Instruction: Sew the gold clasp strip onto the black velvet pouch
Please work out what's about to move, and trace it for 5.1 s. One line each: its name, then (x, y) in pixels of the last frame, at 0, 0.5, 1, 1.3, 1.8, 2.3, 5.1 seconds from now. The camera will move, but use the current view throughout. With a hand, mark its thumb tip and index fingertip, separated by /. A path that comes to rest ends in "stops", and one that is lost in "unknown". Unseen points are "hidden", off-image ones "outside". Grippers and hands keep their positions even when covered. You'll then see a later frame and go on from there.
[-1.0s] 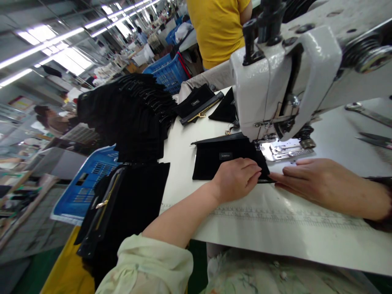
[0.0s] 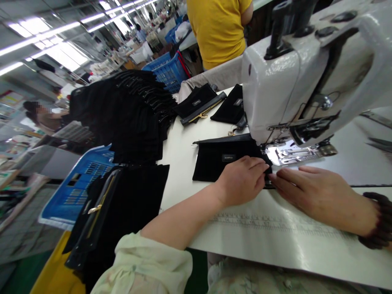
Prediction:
black velvet pouch with gold zipper: (229, 159) (229, 158) (228, 159) (228, 160) (227, 153) (228, 151) (225, 138)
left hand: (264, 173)/(268, 168) (260, 164)/(266, 164) (271, 180)/(269, 176) (267, 183)/(267, 175) (263, 172)/(264, 166) (266, 173)/(265, 170) (256, 158)/(255, 160)
right hand: (281, 181)/(272, 183) (279, 180)/(272, 181) (281, 184)/(275, 194) (292, 192)/(275, 194) (284, 180)/(273, 185) (284, 181)/(273, 183) (279, 176)/(267, 171)

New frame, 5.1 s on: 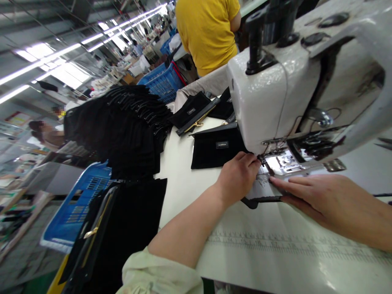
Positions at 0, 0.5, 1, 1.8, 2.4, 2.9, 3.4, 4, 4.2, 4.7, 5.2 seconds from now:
black velvet pouch with gold zipper: (223, 147) (222, 147) (224, 166) (261, 228) (263, 230) (261, 229) (264, 225) (256, 210) stops
left hand: (257, 166)/(257, 168) (257, 168)/(258, 170) (221, 157)/(216, 144) (255, 182)/(258, 171) (258, 184)/(261, 171) (268, 200)/(272, 183) (268, 193)/(270, 178) (285, 271)/(292, 249) (285, 270)/(293, 250) (272, 247)/(280, 221) (294, 270)/(293, 241)
right hand: (283, 190)/(270, 181) (283, 190)/(270, 184) (280, 190)/(269, 187) (286, 192)/(268, 185) (297, 205)/(272, 205) (304, 217)/(284, 214) (300, 205)/(283, 206) outside/(310, 284) outside/(316, 287) outside/(313, 284) outside

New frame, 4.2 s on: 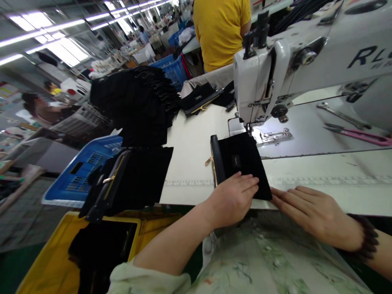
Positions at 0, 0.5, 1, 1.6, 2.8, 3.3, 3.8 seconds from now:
black velvet pouch with gold zipper: (239, 164) (239, 163) (239, 165) (239, 165) (236, 154) (233, 142) (231, 132)
left hand: (252, 195)/(260, 188) (246, 179)/(253, 167) (258, 196)/(261, 184) (257, 199)/(262, 185) (258, 187)/(261, 179) (250, 168)/(254, 164) (246, 157)/(250, 152)
right hand: (288, 203)/(268, 200) (288, 203)/(267, 199) (291, 205)/(272, 206) (287, 209)/(271, 207) (277, 182)/(265, 186) unknown

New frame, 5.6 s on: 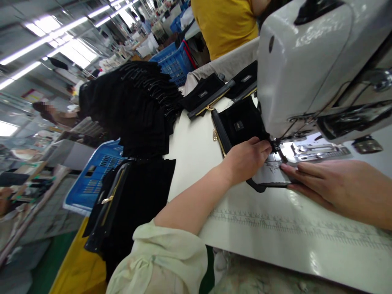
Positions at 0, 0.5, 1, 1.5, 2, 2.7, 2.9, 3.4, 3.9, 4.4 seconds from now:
black velvet pouch with gold zipper: (240, 127) (238, 128) (244, 181) (248, 180) (248, 182) (245, 178) (242, 176) (242, 178) (242, 176) (241, 172)
left hand: (265, 154)/(267, 152) (262, 154)/(266, 152) (274, 223)/(273, 187) (285, 188)/(279, 184) (287, 188)/(284, 167) (281, 182)/(278, 165) (293, 219)/(280, 179) (288, 201)/(280, 175) (287, 201)/(286, 184) (285, 196)/(284, 181)
right hand: (292, 182)/(281, 171) (290, 181)/(280, 170) (298, 178)/(284, 175) (302, 185)/(286, 180) unknown

